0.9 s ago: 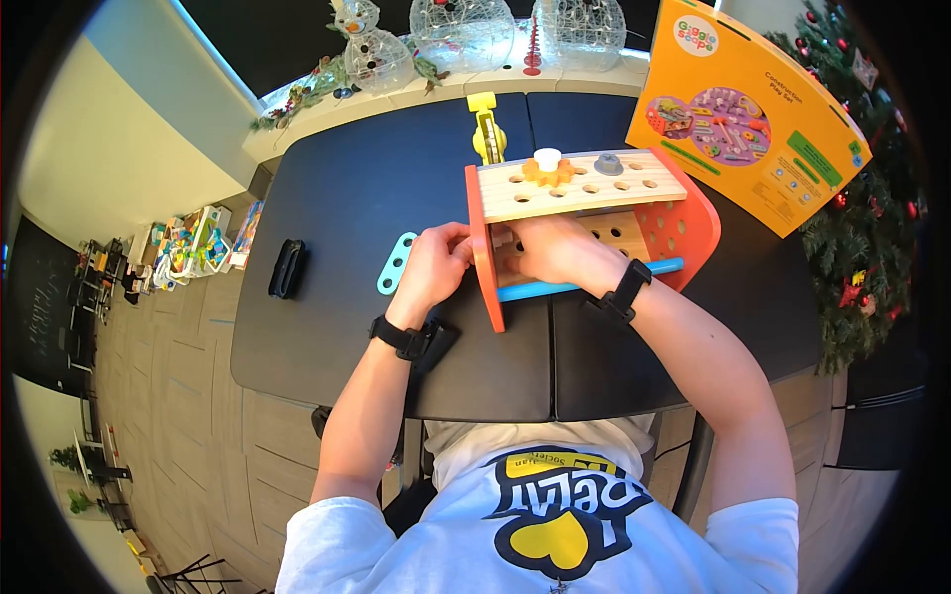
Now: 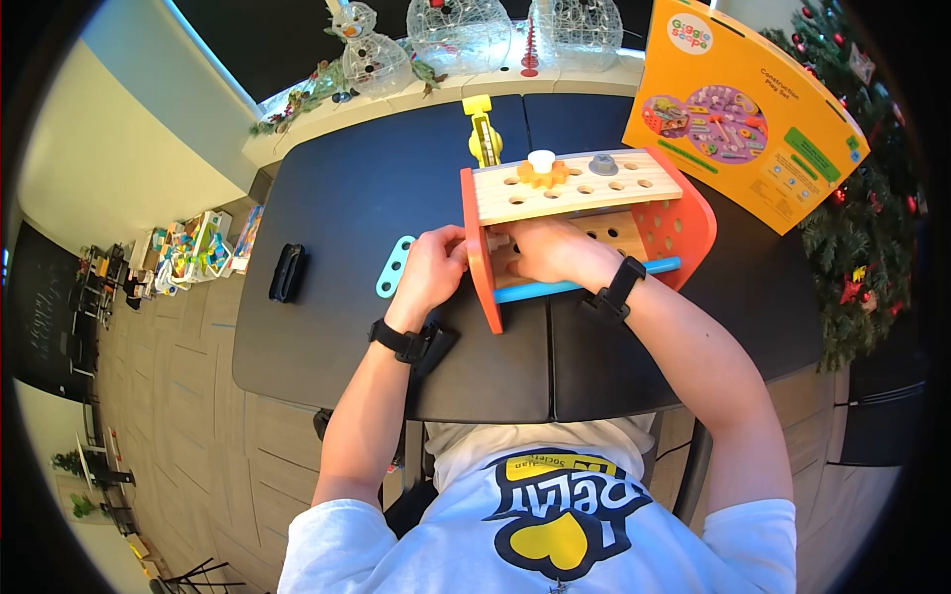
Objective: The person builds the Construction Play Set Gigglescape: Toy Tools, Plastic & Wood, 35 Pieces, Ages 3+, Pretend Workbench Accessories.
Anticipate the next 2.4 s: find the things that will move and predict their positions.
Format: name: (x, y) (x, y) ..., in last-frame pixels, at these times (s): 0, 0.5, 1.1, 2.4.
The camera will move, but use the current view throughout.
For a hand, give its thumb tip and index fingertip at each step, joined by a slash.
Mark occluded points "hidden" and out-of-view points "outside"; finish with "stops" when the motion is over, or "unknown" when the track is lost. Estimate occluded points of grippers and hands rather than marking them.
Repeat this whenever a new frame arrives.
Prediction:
wooden toy workbench with red sides: (585, 230) (586, 228) (585, 230) (566, 209)
left hand: (473, 240)/(473, 238) (472, 239)/(465, 228) (464, 202)/(485, 228) (397, 286)/(380, 265)
right hand: (507, 266)/(490, 234) (539, 278)/(527, 260) (692, 180)/(663, 186) (675, 220)/(671, 171)

